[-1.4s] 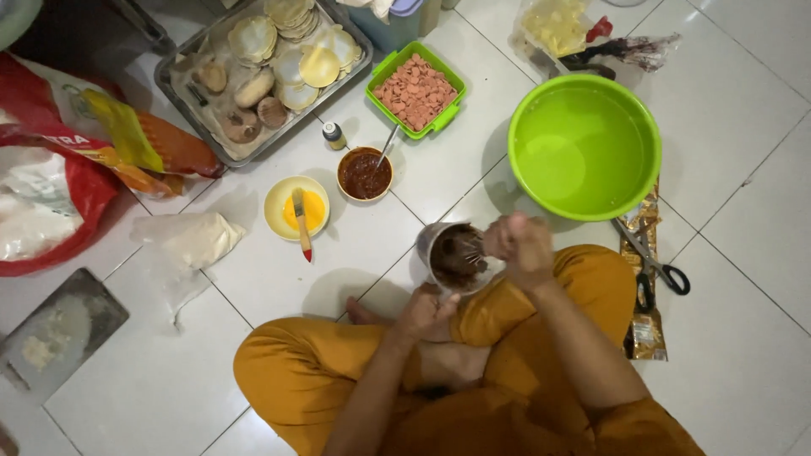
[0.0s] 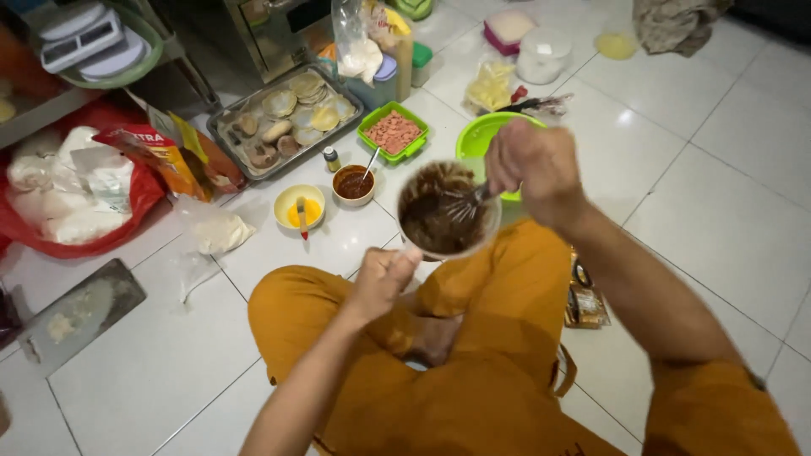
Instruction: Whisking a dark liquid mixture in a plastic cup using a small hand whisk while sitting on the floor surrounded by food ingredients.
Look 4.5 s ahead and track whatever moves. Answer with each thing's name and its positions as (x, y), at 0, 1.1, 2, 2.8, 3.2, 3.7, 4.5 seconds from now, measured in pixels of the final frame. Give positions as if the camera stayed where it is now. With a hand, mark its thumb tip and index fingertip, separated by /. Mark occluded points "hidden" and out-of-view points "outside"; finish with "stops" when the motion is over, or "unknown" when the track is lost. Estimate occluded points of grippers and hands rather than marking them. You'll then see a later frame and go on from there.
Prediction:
plastic cup of dark mixture: (447, 212) (480, 49) outside outside outside outside outside
small metal hand whisk: (474, 199) (522, 46) outside outside outside outside outside
left hand: (417, 257)/(394, 294) (468, 60)/(456, 102) outside outside outside outside outside
right hand: (522, 121)/(520, 182) (591, 119)/(604, 128) outside outside outside outside (646, 23)/(642, 35)

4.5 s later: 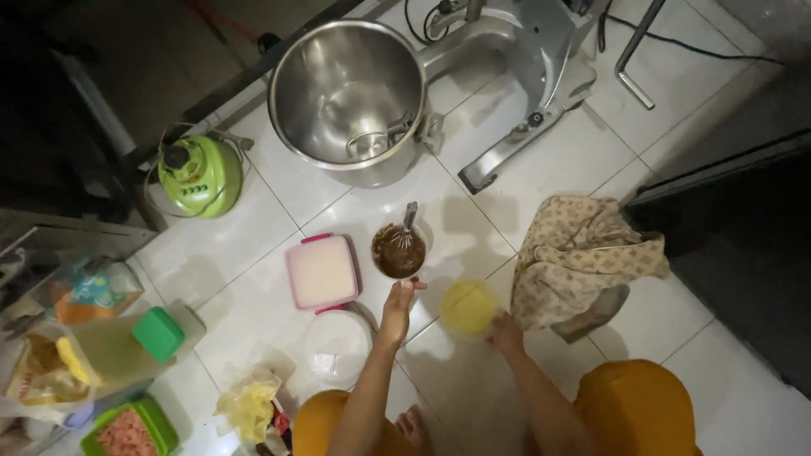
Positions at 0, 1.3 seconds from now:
plastic cup of dark mixture: (398, 252) (411, 265)
clear container of yellow liquid: (469, 308) (451, 255)
left hand: (408, 280)/(427, 286) (436, 290)/(448, 290)
right hand: (495, 313)/(498, 310) (492, 267)/(499, 240)

